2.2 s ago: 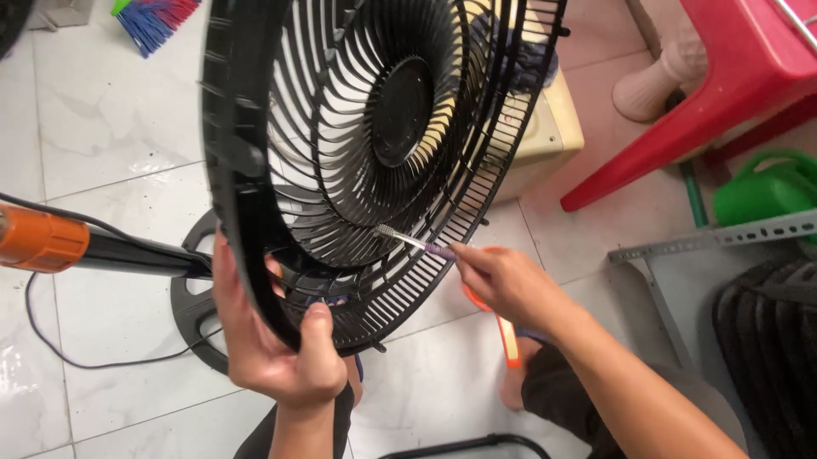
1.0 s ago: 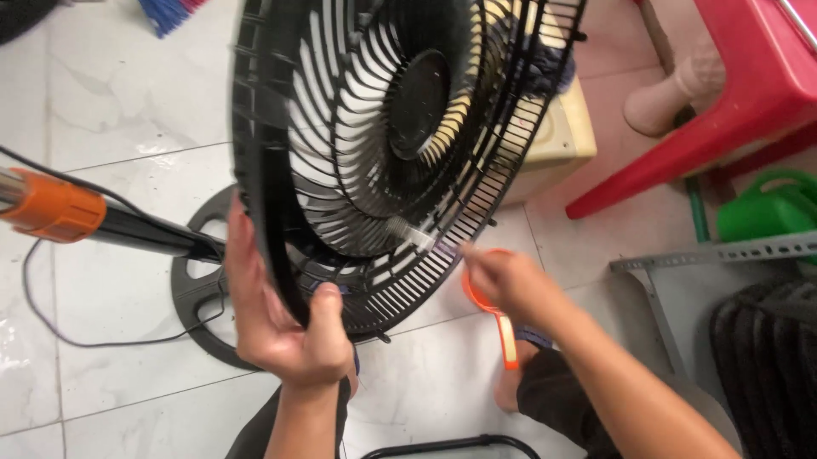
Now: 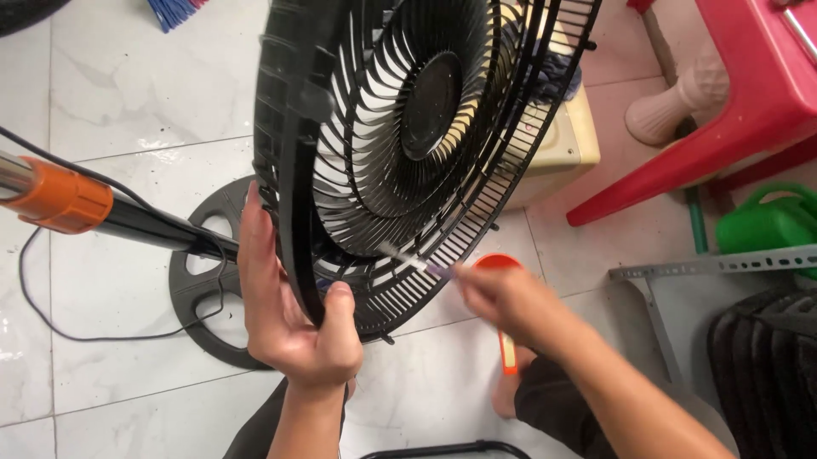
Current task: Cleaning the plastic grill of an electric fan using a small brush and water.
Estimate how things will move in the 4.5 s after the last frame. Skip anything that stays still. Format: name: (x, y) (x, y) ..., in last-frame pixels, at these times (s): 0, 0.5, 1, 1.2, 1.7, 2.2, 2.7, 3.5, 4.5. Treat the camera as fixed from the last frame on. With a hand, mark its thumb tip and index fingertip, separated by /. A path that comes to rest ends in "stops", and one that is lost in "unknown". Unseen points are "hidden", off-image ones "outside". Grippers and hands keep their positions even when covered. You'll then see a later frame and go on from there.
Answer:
purple and white toothbrush: (431, 268) (441, 261) (454, 245) (455, 234) (453, 261) (456, 238) (458, 243) (449, 260) (442, 268)
right hand: (468, 281)/(457, 270) (470, 280)/(459, 270) (487, 274)/(469, 258) (484, 277)/(467, 254) (489, 280)/(463, 264) (484, 273)/(473, 265) (493, 269)/(478, 252) (488, 278)/(468, 264) (481, 278)/(459, 266)

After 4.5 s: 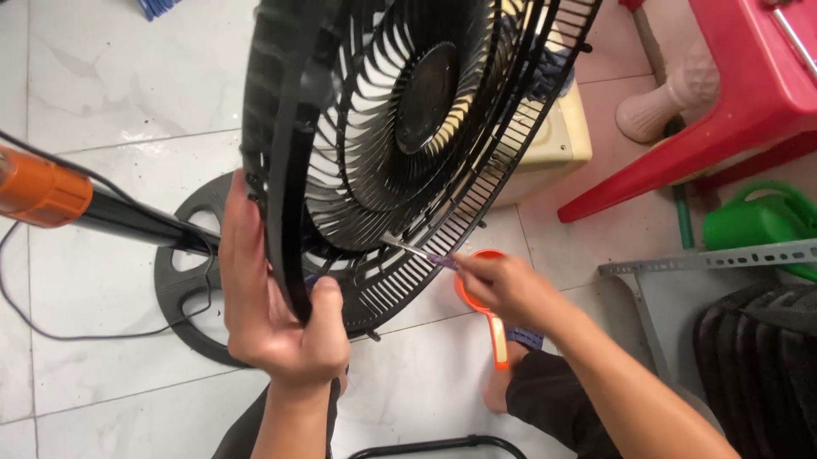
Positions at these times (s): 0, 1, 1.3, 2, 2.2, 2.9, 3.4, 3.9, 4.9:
black plastic fan grill: (424, 101) (424, 98) (425, 98) (373, 105) (378, 99) (385, 87) (531, 69) (472, 76) (524, 113)
purple and white toothbrush: (434, 259) (439, 255) (423, 266) (475, 255) (440, 260) (415, 262) (463, 262) (436, 253) (489, 295)
left hand: (315, 268)/(248, 209) (317, 269)/(240, 203) (314, 270)/(237, 202) (234, 221)/(224, 204) (263, 235)/(260, 233) (412, 261)/(301, 193) (492, 283)/(392, 181) (409, 270)/(324, 212) (473, 219)/(424, 160)
right hand: (473, 268)/(451, 257) (468, 273)/(452, 255) (451, 286)/(444, 276) (482, 271)/(474, 257) (442, 291)/(433, 281) (408, 296)/(400, 296) (455, 315)/(436, 305) (439, 302)/(418, 292) (499, 313)/(492, 311)

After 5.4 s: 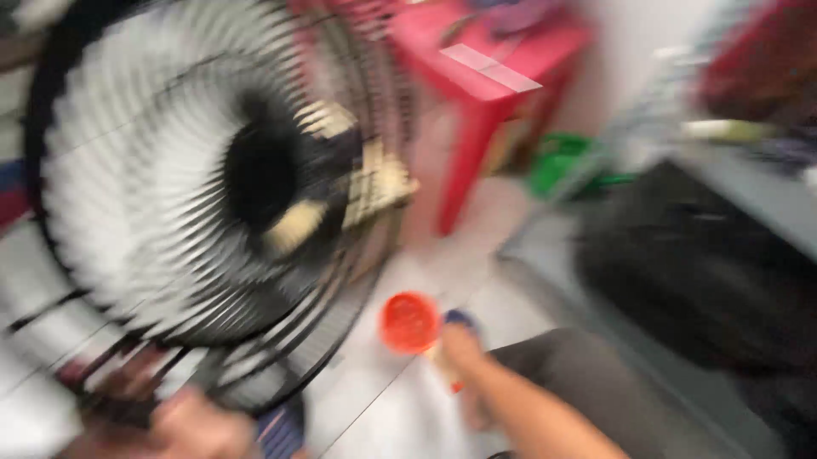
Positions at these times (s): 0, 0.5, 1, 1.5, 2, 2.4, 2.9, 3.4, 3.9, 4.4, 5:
black plastic fan grill: (258, 176) (234, 221) (210, 213) (213, 210) (212, 208) (212, 209) (209, 214) (215, 209) (219, 209) (213, 210) (209, 214)
purple and white toothbrush: (389, 329) (335, 322) (280, 351) (302, 332) (302, 325) (298, 337) (302, 353) (306, 339) (310, 328) (319, 307) (322, 307)
left hand: (189, 360)/(130, 344) (148, 403)/(86, 379) (150, 400)/(69, 385) (152, 393)/(80, 380) (156, 398)/(84, 384) (160, 391)/(84, 378) (157, 393)/(78, 378) (160, 393)/(80, 380) (160, 391)/(83, 378) (157, 397)/(77, 378) (158, 400)/(77, 384)
right hand: (450, 347)/(444, 348) (373, 331)/(365, 325) (313, 363)/(308, 360) (325, 348)/(321, 350) (326, 343)/(325, 348) (327, 350)/(333, 359) (327, 359)/(327, 364) (351, 338)/(329, 329) (345, 313)/(333, 309) (347, 311)/(340, 308) (352, 318)/(339, 310)

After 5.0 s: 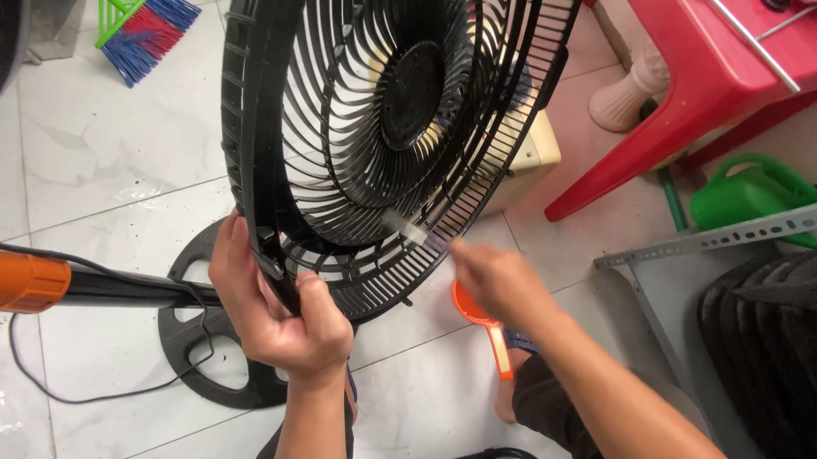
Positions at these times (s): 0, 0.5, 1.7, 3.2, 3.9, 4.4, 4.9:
black plastic fan grill: (411, 97) (411, 95) (408, 102) (363, 119) (349, 119) (350, 114) (368, 110)
purple and white toothbrush: (431, 241) (417, 257) (436, 236) (503, 312) (441, 242) (443, 214) (440, 225)
left hand: (295, 275)/(240, 230) (296, 277)/(238, 233) (294, 275)/(244, 231) (275, 266)/(228, 223) (276, 258)/(226, 216) (280, 266)/(233, 222) (282, 266)/(236, 225)
right hand: (458, 266)/(447, 252) (449, 268)/(459, 275) (465, 254)/(464, 251) (518, 318)/(518, 318) (469, 256)/(456, 240) (468, 244)/(458, 231) (466, 248)/(456, 239)

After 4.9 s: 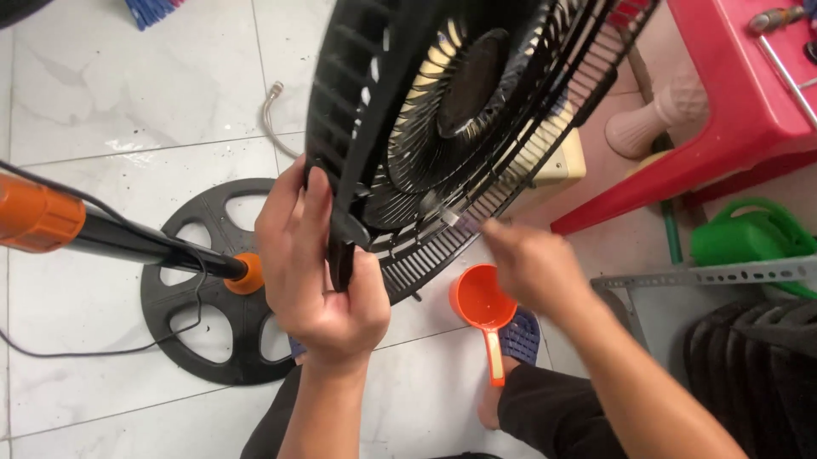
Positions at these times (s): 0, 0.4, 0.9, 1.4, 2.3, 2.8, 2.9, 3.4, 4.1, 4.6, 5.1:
purple and white toothbrush: (467, 223) (477, 216) (468, 225) (452, 246) (452, 242) (447, 245) (475, 212) (460, 237) (460, 236) (475, 230) (485, 217)
right hand: (492, 250)/(481, 239) (497, 249)/(486, 237) (494, 259)/(480, 245) (489, 257)/(484, 248) (485, 255)/(478, 242) (509, 258)/(483, 237) (504, 251)/(488, 235) (492, 253)/(484, 242) (496, 252)/(492, 238) (504, 244)/(495, 233) (500, 241)/(491, 230)

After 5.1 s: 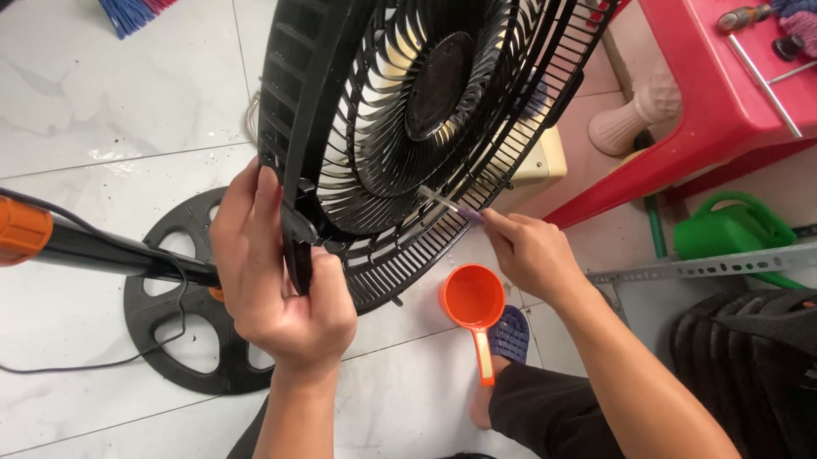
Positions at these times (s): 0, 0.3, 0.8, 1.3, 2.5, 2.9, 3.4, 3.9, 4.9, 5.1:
black plastic fan grill: (437, 88) (440, 87) (423, 98) (399, 105) (407, 106) (428, 81) (442, 63) (428, 68) (438, 82) (440, 75)
purple and white toothbrush: (466, 212) (450, 229) (461, 211) (453, 222) (459, 204) (459, 202) (462, 196) (446, 209) (436, 230) (438, 228)
left hand: (302, 240)/(261, 185) (301, 236)/(262, 182) (306, 239)/(267, 184) (315, 227)/(283, 176) (319, 229)/(268, 171) (340, 232)/(289, 172) (389, 234)/(304, 153) (319, 233)/(255, 164) (313, 229)/(272, 173) (310, 228)/(269, 171)
right hand: (481, 235)/(473, 224) (480, 243)/(476, 233) (490, 234)/(480, 226) (480, 237)/(467, 226) (484, 221)/(473, 209) (480, 219)/(472, 207) (481, 215)/(473, 206) (468, 227)/(460, 212) (471, 241)/(463, 231) (470, 237)/(467, 232)

